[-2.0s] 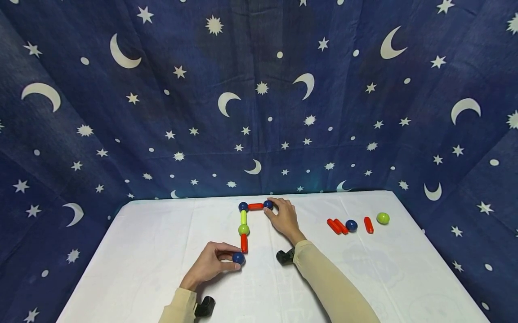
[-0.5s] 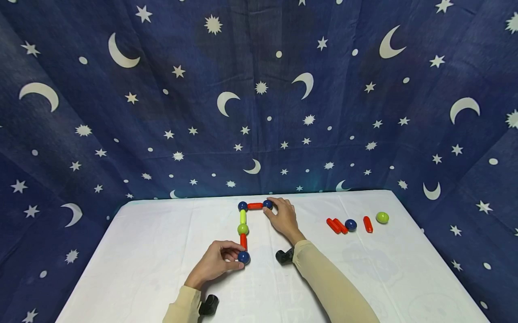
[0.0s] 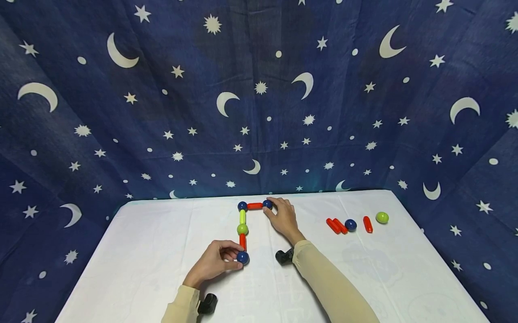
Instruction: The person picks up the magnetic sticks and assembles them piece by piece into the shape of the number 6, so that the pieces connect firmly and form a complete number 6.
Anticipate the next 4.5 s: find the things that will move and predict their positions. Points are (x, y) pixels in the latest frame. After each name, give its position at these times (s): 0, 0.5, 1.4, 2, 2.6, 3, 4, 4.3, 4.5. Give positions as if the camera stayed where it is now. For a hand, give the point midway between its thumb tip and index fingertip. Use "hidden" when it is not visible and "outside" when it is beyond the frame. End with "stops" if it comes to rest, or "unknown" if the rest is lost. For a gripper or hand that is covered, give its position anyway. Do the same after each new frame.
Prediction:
red magnetic stick: (333, 226) (333, 226) (333, 226) (333, 226) (331, 226) (329, 225) (321, 224) (306, 224) (287, 227)
left hand: (244, 261) (238, 232) stops
right hand: (267, 204) (267, 204) (269, 203) (299, 208) (332, 222) (330, 222) (321, 224) (304, 224) (284, 228)

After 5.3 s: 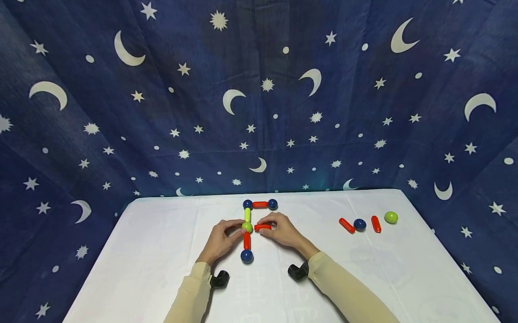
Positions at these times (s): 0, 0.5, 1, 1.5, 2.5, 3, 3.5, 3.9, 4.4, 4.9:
red magnetic stick: (347, 225) (347, 225) (347, 225) (347, 225) (347, 225) (347, 224) (347, 223) (348, 224) (331, 221) (286, 238)
left hand: (247, 228) (247, 228) (244, 237) (249, 255) stops
right hand: (259, 229) (257, 229) (258, 228) (258, 226) (300, 212) (335, 212) (345, 219) (347, 221) (327, 220) (280, 241)

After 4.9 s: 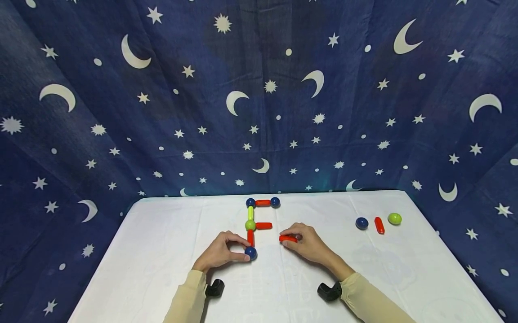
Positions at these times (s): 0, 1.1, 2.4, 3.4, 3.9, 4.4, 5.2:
red magnetic stick: (288, 239) (266, 252) stops
blue magnetic ball: (362, 223) (362, 223) (362, 223) (362, 223) (362, 223) (357, 220) (329, 215)
left hand: (252, 255) (252, 255) (252, 224) stops
right hand: (283, 241) (260, 256) (261, 255) (303, 221) (349, 212) (361, 218) (331, 215)

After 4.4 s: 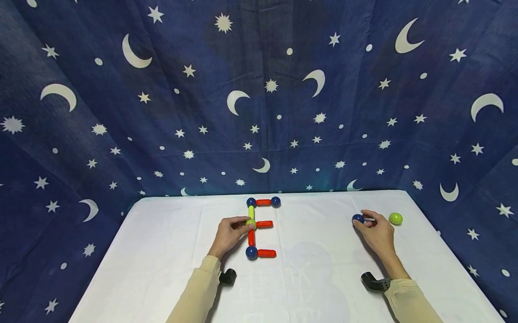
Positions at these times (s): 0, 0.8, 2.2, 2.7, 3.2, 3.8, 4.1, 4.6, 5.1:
blue magnetic ball: (358, 220) (330, 214) (278, 222) stops
right hand: (362, 217) (332, 214) (278, 223) (278, 222) (278, 222) (278, 222) (282, 221) (322, 214) (374, 218)

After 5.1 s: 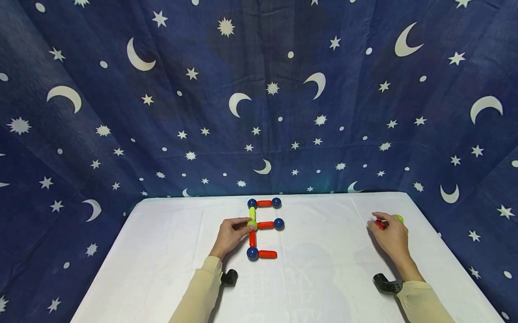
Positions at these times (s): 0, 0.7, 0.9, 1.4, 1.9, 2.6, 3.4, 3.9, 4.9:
red magnetic stick: (380, 225) (387, 228) (386, 228) (372, 224) (336, 224) (286, 240) (281, 237) stops
left hand: (255, 225) (255, 225) (255, 225) (255, 225) (255, 225) (255, 225) (255, 225) (253, 244) (255, 254)
right hand: (375, 219) (388, 227) (387, 228) (374, 224) (338, 225) (285, 235) (280, 233) stops

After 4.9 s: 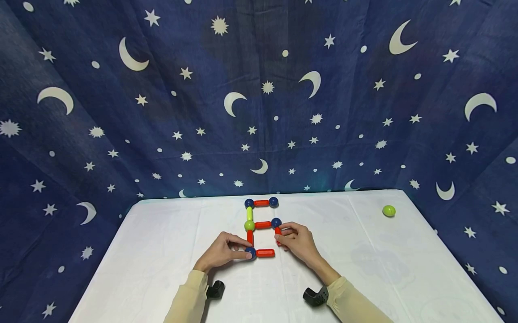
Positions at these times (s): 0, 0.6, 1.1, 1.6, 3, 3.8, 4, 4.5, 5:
green magnetic ball: (388, 211) (388, 211) (388, 211) (389, 211) (313, 229) (280, 251) stops
right hand: (278, 234) (297, 227) (351, 211) (394, 209) (316, 231) (280, 253) (280, 250) (279, 236) (276, 236)

